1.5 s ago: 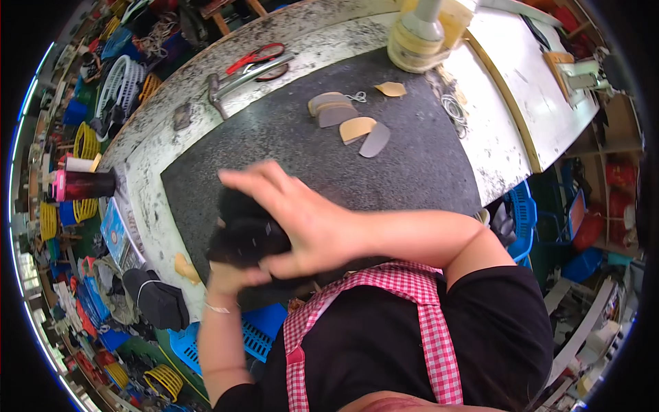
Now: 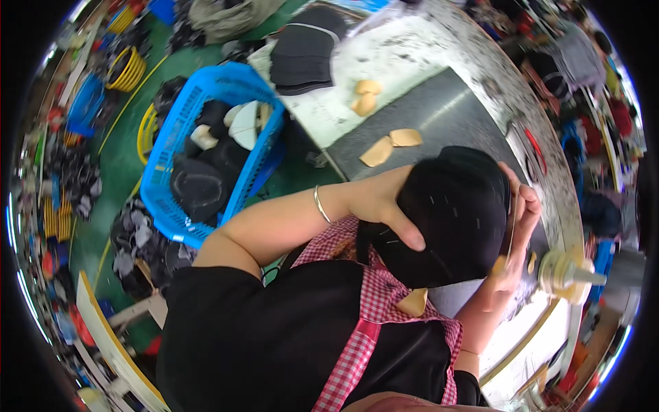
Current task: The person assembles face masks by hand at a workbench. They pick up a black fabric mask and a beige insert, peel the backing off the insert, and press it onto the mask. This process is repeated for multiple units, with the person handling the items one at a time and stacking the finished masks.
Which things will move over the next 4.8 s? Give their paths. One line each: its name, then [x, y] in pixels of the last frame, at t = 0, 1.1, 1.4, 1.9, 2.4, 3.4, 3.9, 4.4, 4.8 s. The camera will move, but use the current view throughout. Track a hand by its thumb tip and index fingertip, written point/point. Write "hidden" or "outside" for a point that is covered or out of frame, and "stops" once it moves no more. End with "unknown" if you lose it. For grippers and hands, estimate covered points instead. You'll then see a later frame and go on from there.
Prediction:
bundle of black fabric masks: [445, 218] [216, 118] hidden hidden hidden hidden hidden hidden hidden
stack of black fabric masks: [306, 49] [306, 49] [306, 49] [314, 50] [429, 178] [475, 147] [485, 143] [502, 171] [502, 171]
white elastic band: [311, 27] [311, 27] [311, 27] [324, 31] [444, 126] [534, 266] stops
black fabric mask: hidden hidden hidden hidden hidden [482, 237] [495, 226] [477, 265] [468, 279]
gray insert with beige backing: [509, 263] [509, 263] [509, 263] [509, 263] [509, 263] [499, 272] [501, 284] [514, 285] [484, 257]
left hand: [411, 255]/[451, 192] [214, 113]/[214, 122] [239, 53]/[232, 60] [284, 53]/[301, 49] [406, 176]/[433, 142] [437, 203]/[467, 226] [460, 214]/[479, 214] [448, 261]/[454, 278] [473, 259]/[473, 259]
right hand: [504, 259]/[524, 176] [365, 154]/[359, 115] [354, 88]/[360, 74] [351, 52]/[357, 48] [552, 241]/[554, 246] [500, 274]/[506, 271] [502, 286]/[504, 282] [511, 288]/[516, 283] [477, 272]/[489, 263]

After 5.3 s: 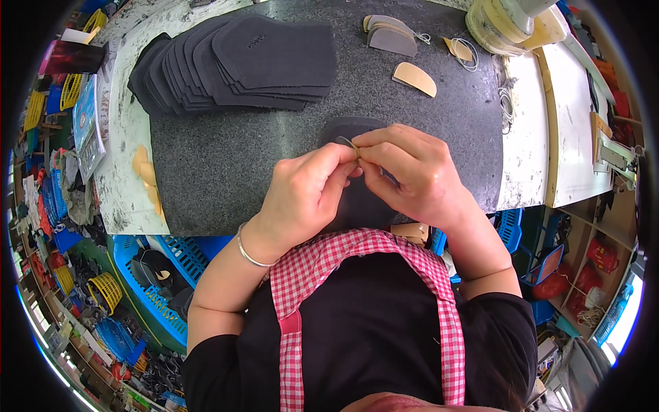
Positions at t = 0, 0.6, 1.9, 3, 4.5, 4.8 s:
black fabric mask: [276, 51] [276, 51] [289, 61] [370, 179] stops
gray insert with beige backing: [352, 145] [305, 118] [359, 142] hidden hidden hidden
gray insert with beige backing: [415, 78] [415, 78] [413, 78] [348, 129] [359, 143] [360, 145]
beige backing paper: hidden [434, 208] [374, 221] hidden hidden hidden
left hand: [351, 162]/[355, 158] [295, 143]/[289, 141] [269, 90]/[271, 46] [342, 154]/[348, 145] [336, 192]/[348, 177] [330, 168]/[338, 156]
right hand: [366, 168]/[369, 157] [441, 190]/[424, 177] [408, 86]/[420, 66] [355, 156]/[355, 141] [379, 137]/[381, 139] [373, 110]/[406, 98]

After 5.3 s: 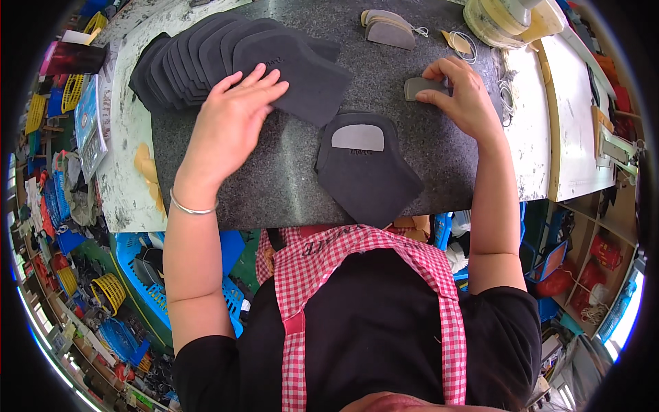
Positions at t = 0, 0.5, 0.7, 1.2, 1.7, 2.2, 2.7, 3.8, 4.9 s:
black fabric mask: [293, 74] [375, 167] [371, 173] [371, 173] [371, 173] [371, 173] [371, 173] hidden hidden
black fabric mask: hidden [284, 63] [284, 63] [284, 63] [284, 63] [284, 63] [290, 67] [377, 174] [377, 174]
gray insert with beige backing: [423, 90] [423, 83] [352, 129] [355, 135] [350, 138] [363, 138] [361, 135] hidden hidden
gray insert with beige backing: hidden hidden [428, 86] [428, 86] [428, 86] [428, 86] [424, 89] [350, 127] [367, 137]
left hand: [262, 105]/[282, 85] [343, 200]/[369, 179] [352, 153]/[362, 147] [349, 153]/[355, 149] [316, 134]/[319, 149] [340, 185]/[344, 174] [263, 100]/[284, 68] [344, 153]/[352, 142] [346, 196]/[357, 171]
right hand: [419, 89]/[432, 79] [423, 88]/[419, 75] [367, 147]/[363, 132] [372, 154]/[375, 145] [393, 169]/[397, 139] [378, 131]/[382, 126] [428, 90]/[437, 79] [362, 152]/[366, 142] [390, 126]/[391, 128]

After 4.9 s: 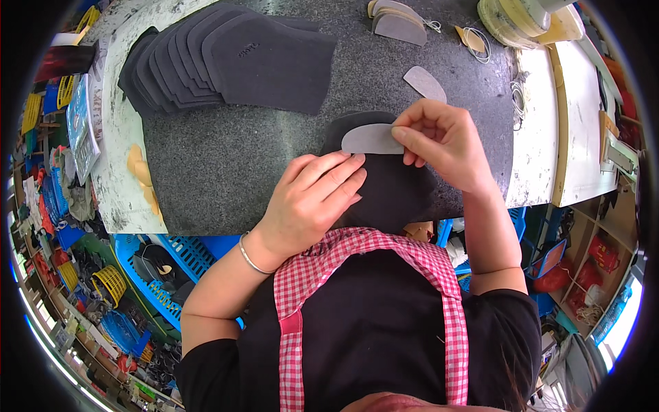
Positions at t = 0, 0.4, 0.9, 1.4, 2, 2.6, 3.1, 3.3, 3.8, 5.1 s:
black fabric mask: [272, 64] [272, 64] [275, 43] [385, 188] [385, 188] [385, 188] [385, 188] [385, 188] [385, 188] hidden
black fabric mask: hidden hidden hidden [257, 52] [257, 52] [257, 52] [257, 52] [257, 52] [256, 43] [389, 188]
gray insert with beige backing: [425, 83] [425, 83] [432, 77] [364, 145] [357, 147] [357, 146] [370, 146] [367, 144] [368, 140] hidden
gray insert with beige backing: hidden hidden hidden [438, 86] [438, 86] [438, 86] [438, 86] [438, 86] [443, 86] [370, 120]
left hand: [349, 201]/[362, 176] [350, 199]/[362, 180] [245, 85]/[275, 49] [369, 184]/[375, 162] [356, 166]/[361, 159] [312, 144]/[324, 160] [349, 195]/[351, 186] [350, 193]/[351, 187] [268, 80]/[271, 68] [364, 136]/[374, 135]
right hand: [398, 130]/[399, 131] [378, 136]/[401, 118] [431, 83]/[436, 75] [385, 148]/[383, 136] [372, 169]/[380, 165] [405, 175]/[415, 157] [390, 143]/[400, 145] [389, 140]/[402, 131] [438, 103]/[437, 84] [379, 144]/[383, 134]

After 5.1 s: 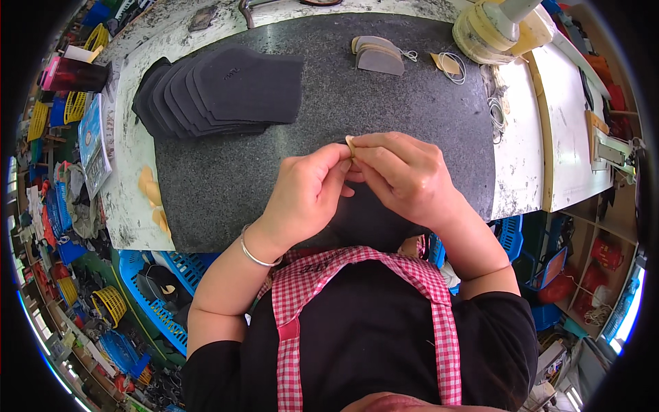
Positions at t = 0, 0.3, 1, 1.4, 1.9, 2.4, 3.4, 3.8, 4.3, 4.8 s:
black fabric mask: [250, 85] [250, 85] [250, 85] [250, 85] [265, 96] [374, 194] [373, 210] stops
gray insert with beige backing: [351, 144] [355, 152] [365, 160] [352, 164] [357, 162] hidden hidden hidden hidden hidden
gray insert with beige backing: hidden hidden [378, 61] [378, 61] [378, 68] [403, 116] [357, 175] [358, 186] [361, 172] [362, 171]
beige backing paper: hidden hidden hidden hidden hidden hidden [372, 168] [406, 237] hidden hidden
left hand: [349, 159]/[358, 158] [360, 173]/[362, 170] [349, 217]/[353, 195] [347, 216]/[352, 199] [246, 128]/[259, 95] [357, 236]/[377, 210] [348, 181]/[353, 181] [340, 194]/[348, 199] [346, 224]/[354, 202] [265, 139]/[285, 111]
right hand: [362, 165]/[363, 156] [369, 163]/[373, 158] [381, 149]/[384, 151] [358, 160]/[375, 149] [383, 66]/[393, 56] [409, 113]/[407, 100] [396, 167]/[394, 169] [384, 185]/[388, 168] [377, 168]/[382, 170] [399, 104]/[415, 83]

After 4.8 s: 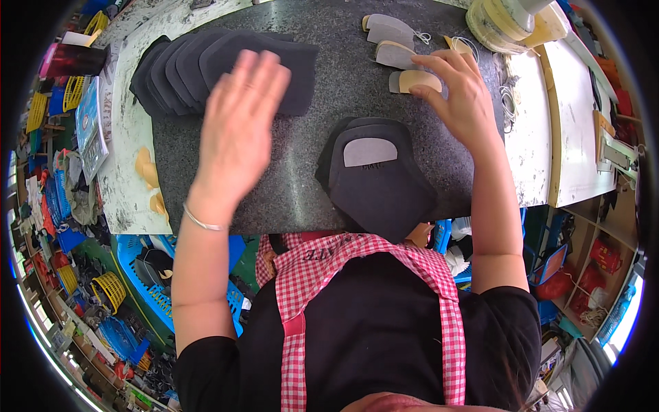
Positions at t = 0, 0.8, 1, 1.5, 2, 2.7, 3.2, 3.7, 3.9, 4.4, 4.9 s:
black fabric mask: [270, 74] [385, 191] [385, 191] [385, 191] [385, 191] [385, 191] [385, 191] hidden hidden hidden hidden
black fabric mask: hidden [243, 76] [243, 76] [243, 76] [243, 76] [243, 76] [248, 82] [389, 179] [384, 208] stops
gray insert with beige backing: [419, 81] [377, 157] [354, 140] [362, 129] [387, 159] [363, 157] [369, 153] hidden hidden hidden hidden
gray insert with beige backing: hidden [420, 90] [420, 90] [420, 90] [420, 90] [420, 90] [414, 89] [411, 92] [374, 145] [374, 150] [362, 150]
left hand: [267, 118]/[289, 88] [358, 177]/[359, 164] [347, 152]/[357, 155] [366, 166]/[366, 151] [362, 179]/[361, 176] [355, 204]/[362, 197] [232, 112]/[250, 76] [381, 228]/[399, 196] [370, 172]/[380, 155] [369, 174]/[370, 167] [320, 146]/[320, 163]
right hand: [409, 84]/[426, 64] [387, 148]/[389, 138] [368, 155]/[367, 142] [377, 151]/[380, 144] [391, 185]/[400, 162] [371, 154]/[392, 149] [416, 88]/[433, 80] [431, 108]/[427, 94] [386, 163]/[385, 149] [384, 165]/[387, 160] [415, 181]/[417, 162]

